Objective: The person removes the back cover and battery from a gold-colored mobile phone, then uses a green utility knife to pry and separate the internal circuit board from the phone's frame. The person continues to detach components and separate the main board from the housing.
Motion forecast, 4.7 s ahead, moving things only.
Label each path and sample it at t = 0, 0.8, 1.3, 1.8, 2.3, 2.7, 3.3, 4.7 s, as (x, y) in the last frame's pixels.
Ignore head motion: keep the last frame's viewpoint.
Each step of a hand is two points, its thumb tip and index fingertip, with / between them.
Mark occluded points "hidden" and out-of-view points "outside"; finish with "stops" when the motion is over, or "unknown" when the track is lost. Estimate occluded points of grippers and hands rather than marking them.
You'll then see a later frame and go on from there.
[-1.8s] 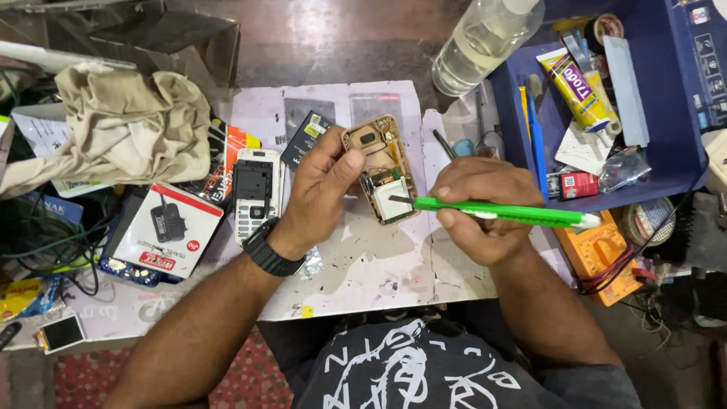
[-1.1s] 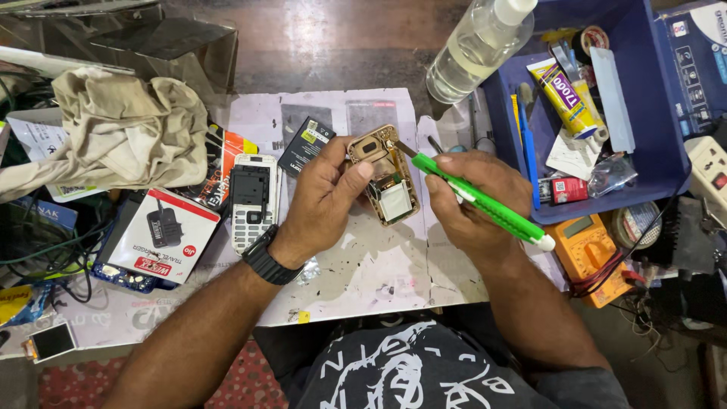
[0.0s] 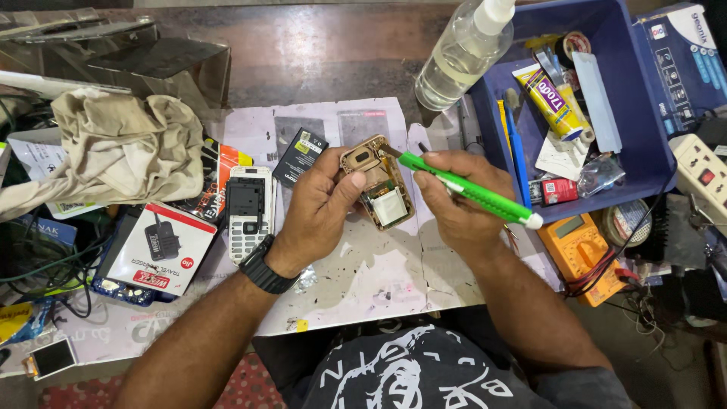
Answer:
green utility knife: (467, 189) (467, 184) (469, 165) (465, 181) (463, 190) (475, 191) (479, 196) (451, 215)
green circuit board with attached screen: (387, 204) (388, 206) (388, 205) (386, 206) (384, 204) (371, 215) (369, 212) (370, 207)
left hand: (362, 175)/(370, 160) (361, 175)/(371, 165) (361, 172)/(372, 160) (355, 172)/(368, 162) (353, 168)/(365, 155) stops
right hand: (421, 172)/(435, 158) (421, 170)/(433, 155) (434, 166)/(438, 149) (426, 196)/(430, 177) (422, 203)/(423, 186) (438, 207)/(436, 192) (431, 188)/(439, 174) (407, 195)/(411, 186)

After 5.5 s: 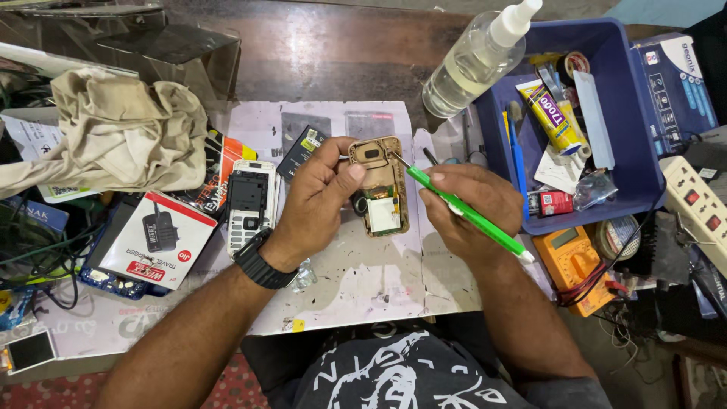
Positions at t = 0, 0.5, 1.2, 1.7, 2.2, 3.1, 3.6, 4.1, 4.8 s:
gold phone housing: (379, 183) (360, 165) (356, 151) (359, 145) (361, 148) (373, 167) (367, 166) (364, 163) (352, 161)
green utility knife: (468, 212) (484, 195) (503, 219) (414, 194) (415, 187) (485, 128) (488, 213) (475, 235) (469, 226)
green circuit board with attached screen: (382, 211) (370, 193) (370, 179) (372, 173) (375, 174) (382, 190) (379, 188) (378, 187) (364, 188)
small round black speaker: (360, 203) (343, 186) (342, 174) (352, 173) (354, 174) (356, 182) (350, 183) (350, 182) (337, 179)
left hand: (357, 166)/(371, 153) (335, 147)/(346, 139) (328, 136)/(339, 135) (340, 137)/(344, 130) (345, 140)/(346, 131) (344, 143)/(356, 142) (352, 158)/(350, 144) (345, 152)/(347, 144) (332, 141)/(341, 124)
right hand: (421, 185)/(441, 177) (440, 192)/(448, 178) (442, 206)/(430, 202) (376, 202)/(397, 174) (379, 199)/(403, 172) (452, 137)/(429, 150) (429, 203)/(432, 186) (421, 209)/(426, 199) (416, 213)/(418, 202)

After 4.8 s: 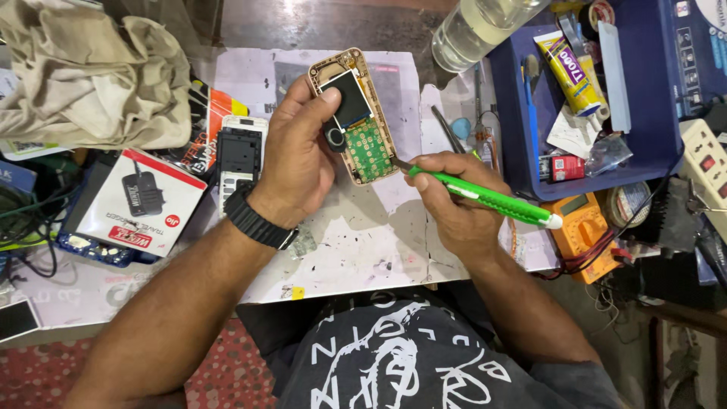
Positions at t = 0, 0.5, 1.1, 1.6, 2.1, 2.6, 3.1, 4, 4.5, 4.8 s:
gold phone housing: (353, 117) (342, 133) (348, 142) (347, 143) (372, 135) (394, 131) (388, 139) (394, 139) (385, 134) (380, 132)
green utility knife: (480, 194) (465, 203) (454, 203) (451, 209) (485, 189) (506, 208) (501, 211) (506, 208) (497, 215) (486, 240)
green circuit board with attached screen: (366, 149) (356, 161) (361, 169) (361, 170) (383, 165) (405, 164) (398, 171) (407, 170) (401, 161) (397, 159)
small round black speaker: (335, 137) (324, 157) (330, 167) (330, 168) (349, 157) (373, 155) (368, 161) (374, 164) (376, 156) (371, 153)
left hand: (331, 92)/(341, 72) (309, 88)/(357, 97) (296, 88)/(362, 108) (294, 89)/(362, 110) (318, 63)/(393, 95) (349, 60)/(417, 95) (337, 69)/(408, 109) (342, 77)/(414, 113) (336, 74)/(401, 102) (326, 73)/(396, 98)
right hand: (422, 178)/(425, 166) (407, 175)/(413, 162) (392, 175)/(404, 162) (393, 175)/(405, 164) (420, 163)/(439, 152) (437, 165)/(462, 157) (435, 170)/(456, 167) (443, 172)/(462, 166) (430, 181)/(449, 175) (419, 201)/(440, 194)

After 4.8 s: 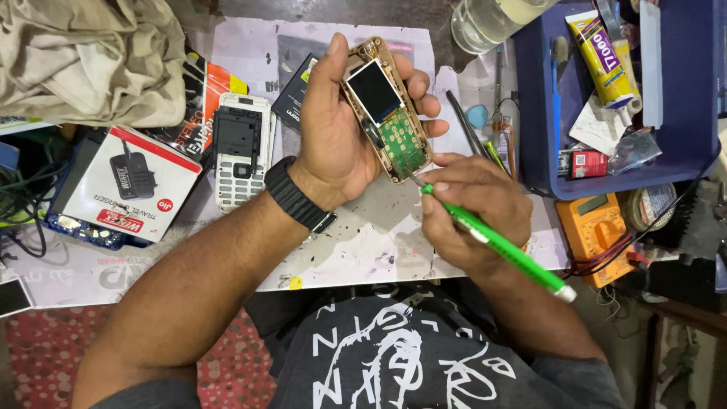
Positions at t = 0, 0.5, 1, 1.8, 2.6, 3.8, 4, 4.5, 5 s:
green utility knife: (493, 240) (444, 256) (441, 270) (481, 268) (461, 250) (461, 233) (444, 244) (423, 253) (413, 250)
left hand: (327, 37)/(405, 71) (323, 40)/(398, 71) (321, 40)/(397, 72) (332, 36)/(410, 85) (331, 47)/(410, 81) (338, 54)/(404, 83) (336, 54)/(397, 78) (331, 54)/(390, 77) (327, 48)/(384, 74)
right hand: (423, 190)/(447, 185) (398, 194)/(414, 198) (400, 205)/(413, 211) (428, 205)/(454, 211) (399, 194)/(423, 192) (401, 178)/(425, 179) (397, 181)/(415, 184) (388, 180)/(399, 183) (385, 181)/(391, 188)

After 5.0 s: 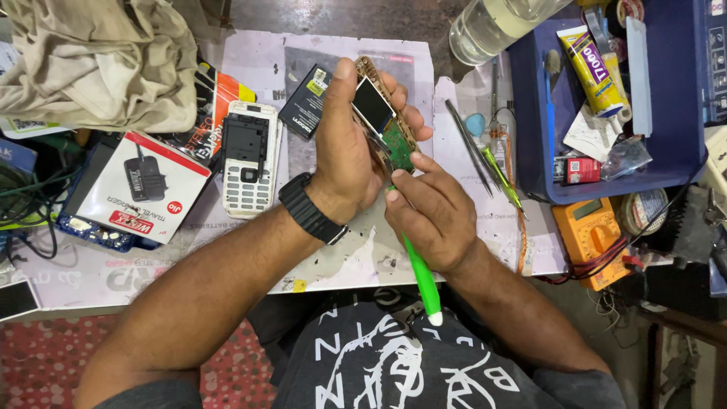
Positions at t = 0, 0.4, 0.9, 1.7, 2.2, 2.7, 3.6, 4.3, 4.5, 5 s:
gold phone housing: (383, 118) (380, 119) (376, 124) (396, 134) (397, 132) (393, 134) (394, 136) (389, 129) stops
green utility knife: (416, 254) (415, 259) (435, 274) (519, 199) (516, 200) (511, 226) (515, 172) (502, 215) (504, 212) (505, 209)
green circuit board with attached screen: (396, 145) (392, 150) (388, 152) (400, 166) (400, 166) (397, 167) (396, 169) (393, 162) stops
small round black speaker: (381, 149) (382, 149) (408, 151) (404, 178) (402, 179) (399, 183) (400, 183) (399, 175) stops
left hand: (335, 66)/(388, 89) (333, 65)/(386, 97) (329, 57)/(386, 89) (355, 59)/(427, 103) (350, 58)/(426, 102) (344, 59)/(422, 106) (354, 62)/(423, 106) (345, 55)/(415, 103) stops
right hand: (388, 189)/(395, 195) (390, 197)/(390, 196) (396, 206)/(401, 205) (445, 167)/(465, 159) (441, 169)/(462, 162) (437, 175)/(473, 169) (441, 159)/(458, 150) (433, 171)/(457, 168) stops

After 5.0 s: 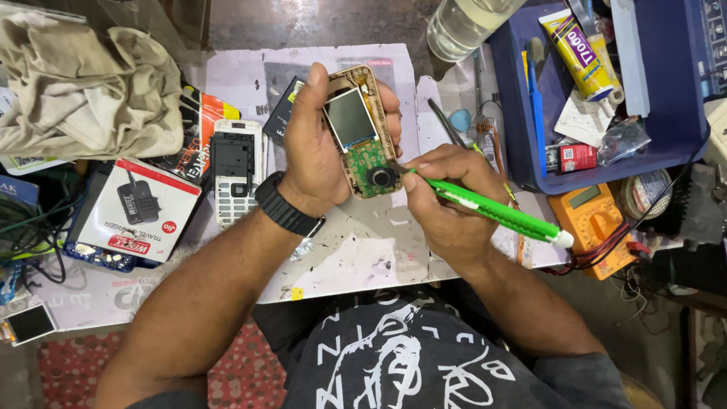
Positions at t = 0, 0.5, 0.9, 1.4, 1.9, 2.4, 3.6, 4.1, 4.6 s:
gold phone housing: (362, 133) (367, 134) (363, 127) (359, 125) (374, 115) (370, 126) (343, 113) (354, 119) (348, 107)
green utility knife: (485, 206) (492, 188) (542, 193) (439, 201) (413, 186) stops
green circuit board with attached screen: (370, 165) (371, 169) (370, 157) (365, 156) (383, 142) (389, 143) (407, 142) (396, 135) (398, 120)
small round black speaker: (382, 178) (382, 184) (383, 169) (378, 164) (366, 189) (355, 212) stops
left hand: (309, 64)/(387, 103) (322, 66)/(392, 102) (323, 57)/(381, 97) (322, 60)/(379, 95) (344, 67)/(385, 91) (347, 74)/(390, 92) (345, 59)/(368, 76) (394, 121)/(390, 75) (397, 111)/(377, 63)
right hand: (411, 174)/(430, 171) (415, 172)/(432, 164) (455, 181)/(476, 166) (424, 215)/(447, 188) (372, 170)/(391, 145) (387, 159)/(396, 134) (416, 150)/(413, 122) (415, 152)/(419, 131) (414, 160)/(423, 150)

